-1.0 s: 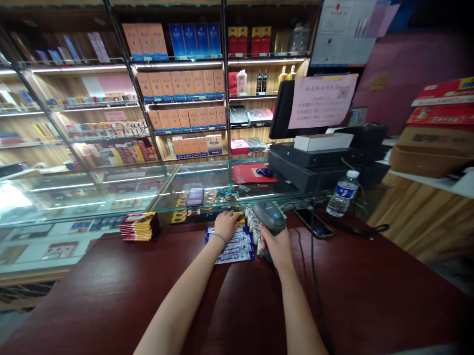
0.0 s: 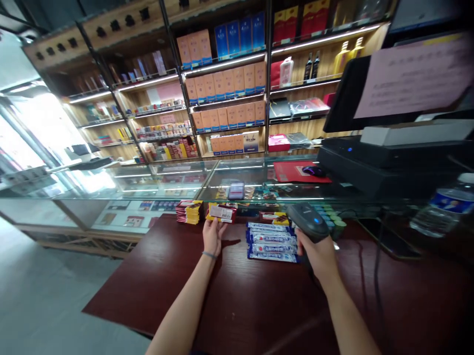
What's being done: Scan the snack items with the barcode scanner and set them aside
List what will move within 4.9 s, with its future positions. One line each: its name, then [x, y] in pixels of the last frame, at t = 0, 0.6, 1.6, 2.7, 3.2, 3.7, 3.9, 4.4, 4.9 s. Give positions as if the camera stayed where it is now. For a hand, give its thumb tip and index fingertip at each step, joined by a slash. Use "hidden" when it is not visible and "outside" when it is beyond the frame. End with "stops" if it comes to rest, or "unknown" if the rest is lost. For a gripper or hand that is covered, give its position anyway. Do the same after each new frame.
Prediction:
gray handheld barcode scanner: [290, 233] [251, 246] [258, 239] [263, 237] [274, 230] [315, 221] [330, 221] stops
red and yellow snack packet: [221, 212] [208, 214] [195, 205] [193, 203] stops
left hand: [217, 216]/[215, 218] [205, 219]/[204, 221] [195, 210]/[190, 208] [192, 212]/[195, 203] [200, 212]/[201, 201] [255, 216]/[257, 206] [268, 219]/[273, 211] [276, 223]/[274, 218] [269, 212]/[271, 211]

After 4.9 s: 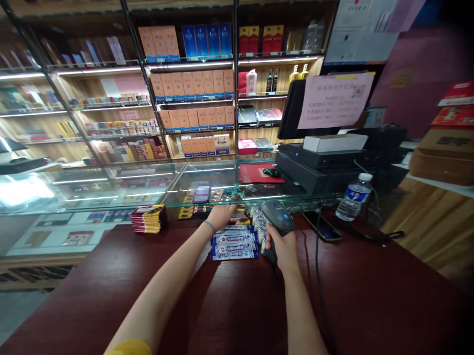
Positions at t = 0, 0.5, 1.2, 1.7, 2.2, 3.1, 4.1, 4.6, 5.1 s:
gray handheld barcode scanner: [278, 217] [268, 220] [215, 247] [216, 245] [226, 237] [229, 235] [255, 223] [276, 220] [277, 219]
red and yellow snack packet: [233, 208] [186, 216] [172, 221] [171, 222] [148, 212] [152, 209] [148, 208] stops
left hand: [232, 213]/[234, 212] [182, 220]/[182, 222] [173, 227]/[170, 228] [172, 227]/[169, 229] [147, 217]/[143, 218] [148, 217]/[153, 212] [176, 217]/[178, 209] [232, 226]/[236, 219] [240, 221]/[242, 217]
right hand: [266, 222]/[269, 234] [256, 225]/[260, 237] [214, 259]/[215, 241] [214, 257]/[215, 242] [221, 248]/[224, 235] [222, 245]/[226, 245] [245, 231]/[248, 236] [264, 225]/[268, 236] [267, 225]/[270, 233]

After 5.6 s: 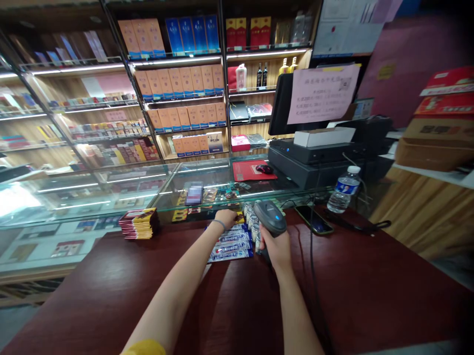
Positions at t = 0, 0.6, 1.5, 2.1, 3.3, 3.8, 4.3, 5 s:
gray handheld barcode scanner: [270, 217] [268, 218] [211, 248] [210, 250] [222, 239] [221, 240] [235, 230] [264, 220]
red and yellow snack packet: [236, 214] [216, 209] [168, 228] [168, 227] [142, 215] [142, 213] [137, 212] [137, 212]
left hand: [236, 222]/[235, 220] [209, 216]/[210, 210] [166, 232]/[164, 231] [166, 233]/[163, 233] [136, 218]/[143, 213] [142, 221]/[147, 213] [142, 224]/[147, 210] [214, 226]/[217, 215]
right hand: [258, 224]/[262, 232] [257, 225]/[260, 233] [210, 261]/[212, 240] [210, 263]/[211, 247] [215, 249]/[220, 237] [213, 249]/[221, 239] [228, 240]/[233, 231] [253, 228]/[258, 231]

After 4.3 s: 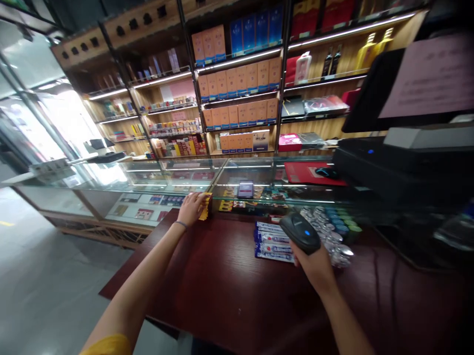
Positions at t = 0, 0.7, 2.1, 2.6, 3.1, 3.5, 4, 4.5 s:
gray handheld barcode scanner: [300, 232] [343, 229] hidden [342, 230] [323, 231] [309, 233] [272, 247] [272, 247]
red and yellow snack packet: [285, 219] [285, 219] [291, 220] [286, 215] [254, 215] [239, 219] [229, 214] [228, 215]
left hand: [204, 206]/[208, 195] [269, 223]/[272, 213] [302, 228]/[293, 220] [293, 220]/[290, 214] [238, 208]/[249, 206] [233, 219]/[233, 215] [225, 220]/[222, 218] [224, 219]/[221, 217]
right hand: [292, 240]/[295, 233] [325, 235]/[331, 241] unknown

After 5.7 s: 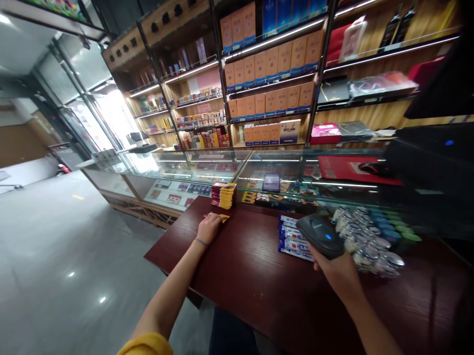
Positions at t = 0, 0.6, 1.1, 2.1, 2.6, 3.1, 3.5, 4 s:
gray handheld barcode scanner: hidden [322, 237] [325, 236] [354, 231] [363, 231] [368, 233] [313, 240] [311, 243]
red and yellow snack packet: [220, 217] [216, 202] [227, 186] [224, 184] stops
blue and white snack stick: hidden hidden hidden [311, 241] [312, 238] [273, 205] [262, 204] [262, 207]
left hand: [220, 220]/[220, 219] [216, 209]/[219, 206] [225, 192]/[232, 187] [295, 233]/[298, 225] [310, 243]/[310, 237] [272, 212]/[271, 206] [260, 205]/[262, 205] [259, 206]/[261, 204]

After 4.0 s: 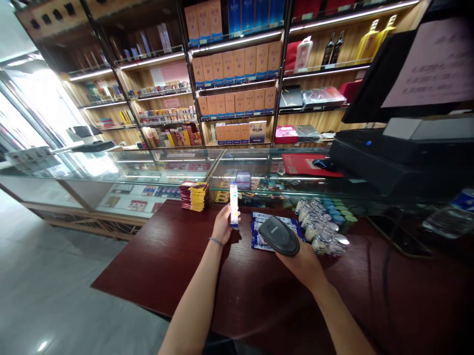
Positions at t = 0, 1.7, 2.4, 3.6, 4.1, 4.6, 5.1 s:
gray handheld barcode scanner: [279, 237] [291, 233] [292, 233] [320, 225] [292, 232] [280, 234] [268, 237]
blue and white snack stick: [234, 206] [193, 217] [191, 213] stops
blue and white snack stick: [271, 229] [271, 229] [271, 229] [280, 238] [239, 211] [235, 210] [205, 198]
left hand: [232, 206]/[233, 204] [187, 220]/[193, 214] [191, 221]/[194, 214] [282, 243]/[283, 236] [237, 207]/[243, 209] [230, 206]/[237, 208] [206, 207]/[204, 200]
right hand: [277, 247]/[276, 234] [281, 241]/[286, 232] [282, 241]/[287, 235] [305, 232]/[308, 229] [285, 241]/[289, 226] unknown

